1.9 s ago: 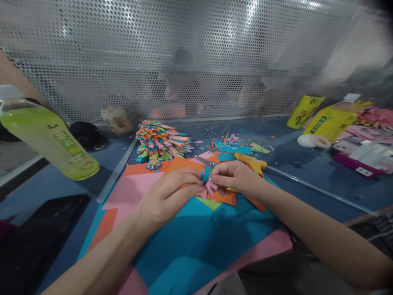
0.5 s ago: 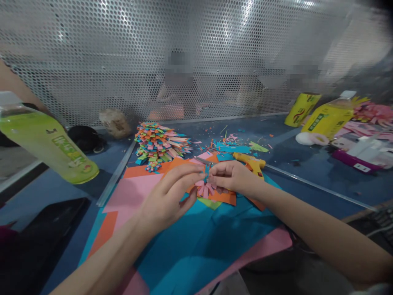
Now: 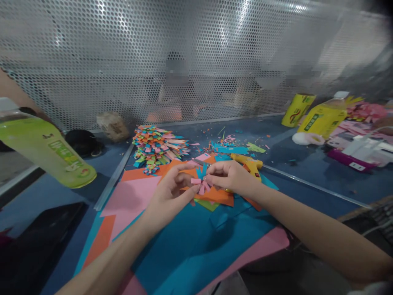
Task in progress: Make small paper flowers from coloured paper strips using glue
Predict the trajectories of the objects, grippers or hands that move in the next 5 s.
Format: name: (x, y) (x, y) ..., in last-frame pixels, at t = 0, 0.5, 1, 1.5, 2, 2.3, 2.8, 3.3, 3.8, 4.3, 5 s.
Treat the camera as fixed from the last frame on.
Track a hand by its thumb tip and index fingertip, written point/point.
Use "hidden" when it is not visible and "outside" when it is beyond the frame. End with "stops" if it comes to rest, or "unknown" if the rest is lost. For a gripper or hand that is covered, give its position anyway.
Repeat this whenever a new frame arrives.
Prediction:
small pink and blue paper flower: (202, 180) (187, 168) (180, 164) (176, 164) (175, 163) (176, 162) (165, 160) (151, 157) (153, 154) (155, 155) (157, 155)
scissors with yellow and red handles: hidden (215, 174) (218, 174) (215, 175) (218, 174) (214, 175) (223, 156) (224, 166) (222, 177) stops
left hand: (201, 185)/(196, 168) (188, 172)/(181, 162) (182, 168)/(175, 160) (179, 166)/(172, 160) (179, 166)/(171, 159) (179, 166)/(172, 160) (170, 163)/(163, 158) (158, 160)/(151, 153) (159, 161)/(154, 150) (161, 162)/(157, 151) (164, 165)/(159, 152)
right hand: (204, 183)/(209, 183) (213, 169)/(209, 169) (230, 177)/(224, 175) (226, 179)/(224, 171) (237, 176)/(229, 173) (226, 183)/(223, 179) (222, 154)/(228, 168) (240, 160)/(237, 189) (238, 173)/(237, 195) (237, 173)/(238, 194) (231, 175)/(237, 195)

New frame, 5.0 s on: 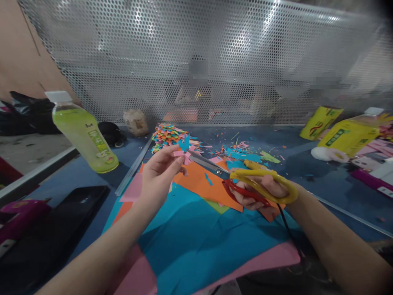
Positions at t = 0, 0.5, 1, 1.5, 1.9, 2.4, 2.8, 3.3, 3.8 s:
small pink and blue paper flower: (185, 150) (186, 150) (189, 151) (179, 151) (183, 153) (194, 179) stops
scissors with yellow and red handles: (236, 179) (237, 179) (237, 180) (238, 172) (237, 169) (236, 172) (235, 175) (236, 179) (233, 169)
left hand: (184, 160)/(181, 148) (183, 160)/(181, 149) (187, 163)/(183, 150) (180, 155)/(175, 147) (182, 158)/(179, 150) (190, 170)/(189, 166) (195, 167)/(192, 161) (192, 165)/(190, 167) (180, 167)/(180, 168)
right hand: (246, 179)/(248, 199) (260, 171)/(251, 197) (264, 178)/(251, 198) (265, 171)/(254, 192) (252, 164)/(249, 187) unknown

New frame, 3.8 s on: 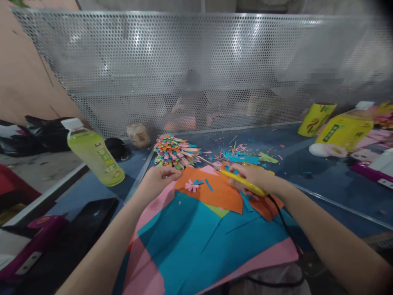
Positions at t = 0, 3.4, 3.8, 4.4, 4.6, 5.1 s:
small pink and blue paper flower: (193, 186) (182, 191) (181, 194) (191, 210) (194, 209) (200, 195)
scissors with yellow and red handles: (229, 175) (222, 196) stops
left hand: (182, 175)/(181, 176) (185, 185)/(191, 179) (185, 179)/(189, 174) (198, 194)/(204, 184) (200, 194)/(204, 180) (196, 199)/(195, 172)

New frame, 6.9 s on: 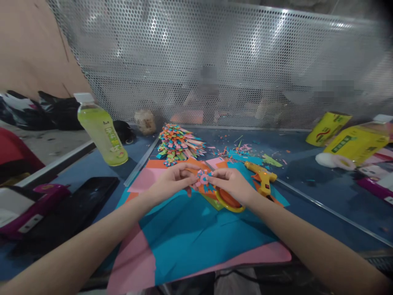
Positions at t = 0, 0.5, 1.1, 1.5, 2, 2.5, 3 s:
small pink and blue paper flower: (203, 179) (202, 179) (190, 167) (195, 178) (195, 183) stops
scissors with yellow and red handles: (226, 194) (226, 194) (226, 194) (226, 194) (226, 185) (228, 186) (227, 181)
small pink paper sheet: (147, 179) (147, 179) (147, 179) (147, 179) (147, 179) (159, 179) (168, 161)
left hand: (200, 179)/(202, 170) (202, 182)/(200, 171) (189, 170)/(186, 171) (193, 179)/(193, 177) (181, 175)/(181, 170) (166, 173)/(157, 168) (173, 156)/(165, 139)
right hand: (205, 180)/(207, 184) (205, 179)/(204, 186) (228, 156)/(224, 164) (229, 168)/(227, 172) (225, 189)/(228, 179) (237, 195)/(232, 182) (231, 190)/(231, 176)

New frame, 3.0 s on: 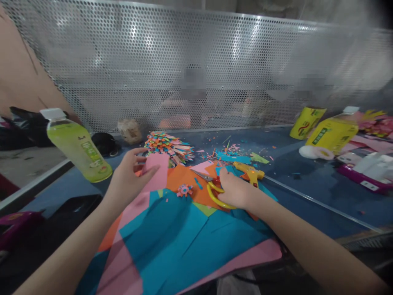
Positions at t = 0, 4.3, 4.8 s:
scissors with yellow and red handles: (215, 188) hidden (218, 171)
small pink paper sheet: (154, 173) (176, 160) (180, 163)
left hand: (158, 167)/(149, 150) (166, 167)/(165, 164) (171, 170)/(169, 167)

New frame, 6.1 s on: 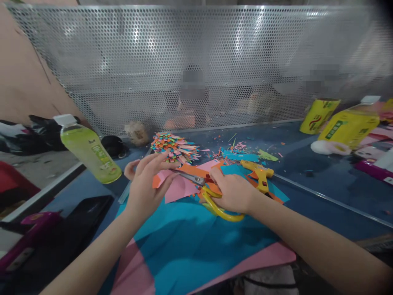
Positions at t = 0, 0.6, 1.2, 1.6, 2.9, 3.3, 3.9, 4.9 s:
scissors with yellow and red handles: (209, 189) (210, 187) (216, 173) (215, 177) (263, 142) (262, 145) (264, 149) (269, 148)
small pink paper sheet: (176, 187) (182, 193) (182, 193) (183, 207) hidden (178, 205) (177, 205) (182, 203)
left hand: (173, 174)/(171, 154) (162, 163)/(156, 155) (185, 187)/(180, 167) (193, 200)/(193, 182) unknown
right hand: (203, 194)/(209, 177) (202, 193)/(214, 183) (205, 180)/(215, 172) (204, 188)/(213, 176) (266, 144)/(269, 142) (265, 150)/(266, 144) (263, 153)/(265, 148) (270, 153)/(274, 144)

